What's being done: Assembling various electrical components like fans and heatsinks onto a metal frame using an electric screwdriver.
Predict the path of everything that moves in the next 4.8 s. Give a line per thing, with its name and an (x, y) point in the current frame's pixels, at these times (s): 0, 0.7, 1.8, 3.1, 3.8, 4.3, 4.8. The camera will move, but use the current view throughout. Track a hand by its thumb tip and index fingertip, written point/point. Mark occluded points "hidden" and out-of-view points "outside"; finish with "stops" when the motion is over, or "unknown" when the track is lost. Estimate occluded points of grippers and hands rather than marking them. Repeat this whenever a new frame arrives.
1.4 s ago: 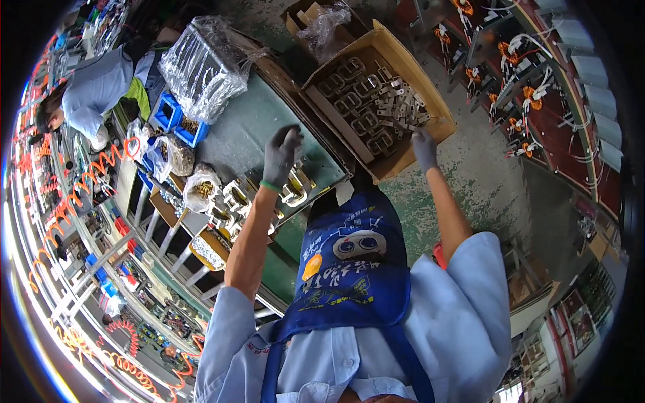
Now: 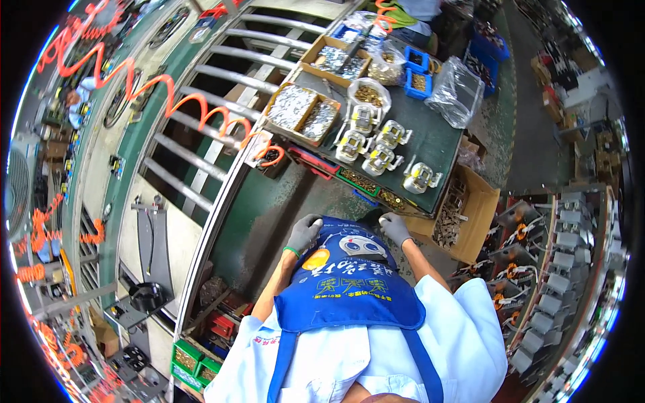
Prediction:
grey metal chassis frame with black fan: (149, 264) (149, 264) (149, 264) (149, 272) (130, 273) (144, 266) (131, 284)
left hand: (320, 221)/(320, 217) (270, 258)/(270, 255) (288, 232)/(286, 231) (171, 291)/(171, 294) (160, 292)/(164, 289) (175, 311)/(174, 312) (156, 323)/(156, 324)
right hand: (381, 220)/(381, 219) (432, 186)/(422, 167) (430, 182)/(417, 165) (317, 231)/(323, 218) (196, 219)/(200, 209) (173, 215)/(174, 204) (169, 223)/(171, 218)

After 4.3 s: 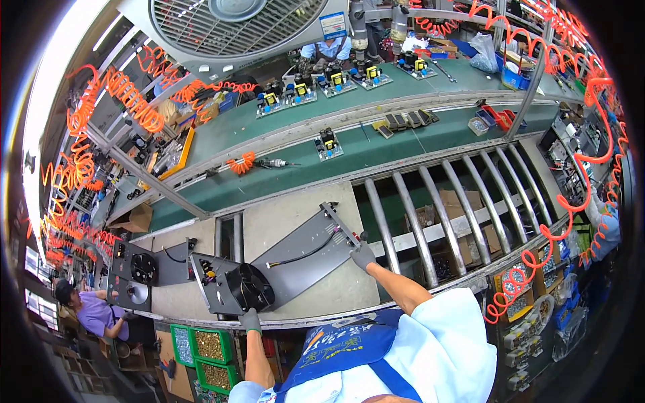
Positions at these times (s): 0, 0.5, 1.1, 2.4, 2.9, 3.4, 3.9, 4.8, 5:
grey metal chassis frame with black fan: (285, 267) (271, 284) (282, 287) (355, 287) (353, 283) (361, 284) (356, 282) (351, 277) (347, 279)
left hand: (250, 308)/(245, 304) (225, 305)/(224, 305) (229, 249)/(226, 252) (340, 281)/(331, 276) (388, 247)/(386, 258) (390, 241)/(392, 263) (388, 234)/(395, 251) (348, 275)/(335, 258) (339, 279)/(328, 265)
right hand: (349, 250)/(355, 241) (359, 269)/(362, 264) (355, 326)/(367, 306) (391, 314)/(395, 300) (412, 328)/(418, 326) (411, 278)/(428, 263) (382, 273)/(408, 255) (510, 395)/(515, 388) (513, 389)/(515, 387)

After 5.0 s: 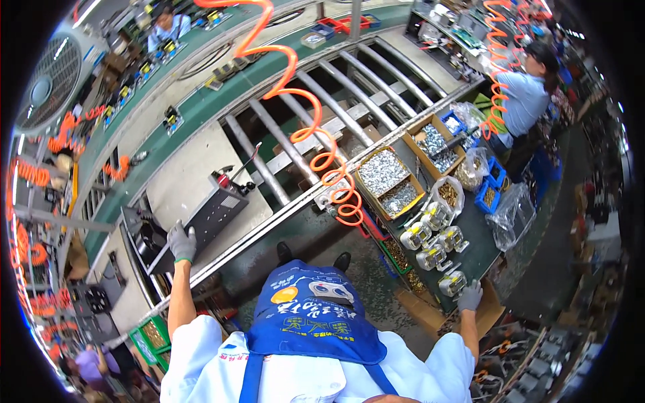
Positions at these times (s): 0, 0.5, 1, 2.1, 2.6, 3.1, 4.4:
grey metal chassis frame with black fan: (197, 227) (197, 233) (189, 244) (198, 245) (182, 245) stops
transformer with white coils and metal tabs: (453, 283) (441, 304) (274, 239) (237, 194) (228, 188) (208, 196) (208, 196)
left hand: (191, 229)/(178, 221) (187, 238)/(176, 232) (181, 249)/(171, 256) (183, 251)/(178, 257) (157, 291)/(152, 292) (166, 327)/(158, 325) (168, 331)/(167, 330)
right hand: (462, 293)/(465, 290) (447, 303)/(453, 301) (296, 254)/(296, 243) (229, 175)/(230, 173) (224, 166)/(219, 162) (143, 233)/(139, 228) (153, 346)/(153, 347)

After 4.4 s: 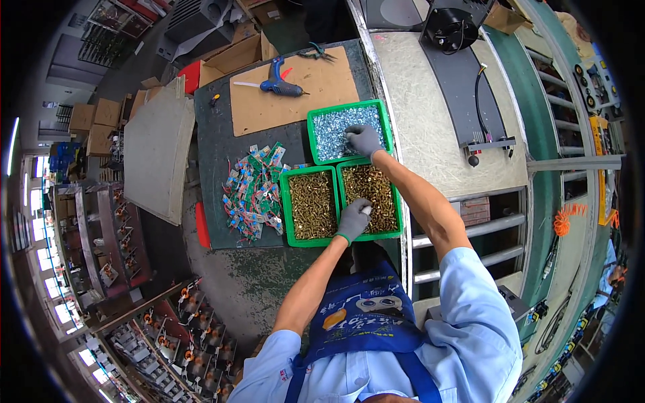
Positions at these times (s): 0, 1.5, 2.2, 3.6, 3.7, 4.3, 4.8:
silver power screwdriver on orange coiled hose: hidden hidden hidden hidden hidden (379, 386) (356, 369)
handful of brass screws: (365, 210) (367, 212) (368, 208) (408, 333) (408, 332) (414, 333) hidden
handful of small silver nuts: (350, 137) (359, 124) (385, 254) (413, 358) stops
left hand: (368, 209)/(370, 203) (359, 191)/(370, 200) (358, 185)/(374, 197) (406, 337)/(407, 330) (406, 335)/(407, 329) (412, 336)/(418, 333) (410, 331)/(413, 329)
right hand: (348, 136)/(344, 131) (377, 102)/(363, 109) (392, 238)/(389, 241) (407, 350)/(410, 348) (407, 352)/(410, 350) (380, 383)/(375, 384) (348, 370)/(349, 370)

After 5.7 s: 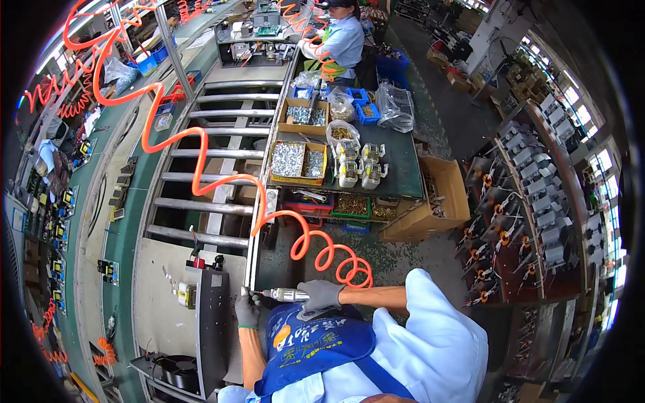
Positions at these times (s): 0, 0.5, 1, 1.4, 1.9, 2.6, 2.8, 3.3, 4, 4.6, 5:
transformer with white coils and metal tabs: (185, 294) (185, 294) (185, 294) (185, 294) (185, 294) (199, 294) (202, 294) (222, 294) stops
silver power screwdriver on orange coiled hose: (290, 295) (296, 292) (290, 288) (281, 289) (261, 293) (267, 293) (269, 293) (273, 294) (272, 294) (271, 295) (265, 295)
left hand: (241, 289)/(247, 289) (256, 288)/(262, 289) (251, 296)/(255, 299) (243, 301)/(241, 301) (242, 312)/(240, 309) (176, 282)/(177, 280) (186, 278)/(187, 275) (206, 279)/(207, 278) stops
right hand: (307, 307)/(303, 294) (314, 305)/(309, 300) (304, 301)/(305, 292) (293, 301)/(294, 291) (270, 301)/(272, 292) (273, 302)/(273, 291) (276, 302)/(275, 292) (277, 303)/(277, 294) (275, 304)/(275, 295) (272, 305)/(276, 297) (268, 306)/(272, 296)

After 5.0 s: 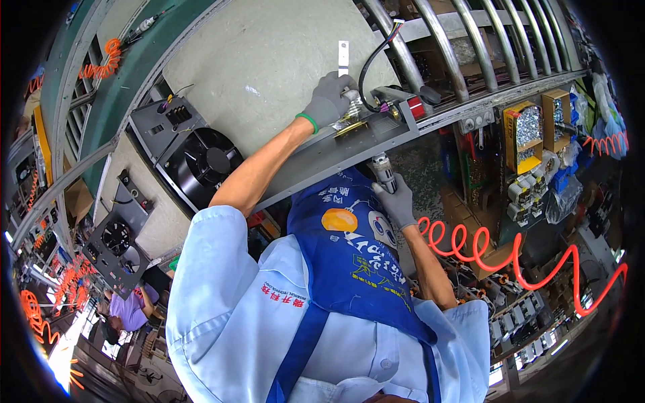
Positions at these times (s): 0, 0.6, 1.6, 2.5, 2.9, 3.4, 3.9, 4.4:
left hand: (352, 93)/(351, 89) (348, 101)/(348, 96) (366, 126)/(362, 125) (357, 133)/(368, 124) (358, 134)/(369, 128) (361, 131)/(368, 127) (358, 81)/(347, 84) (370, 79)/(348, 81)

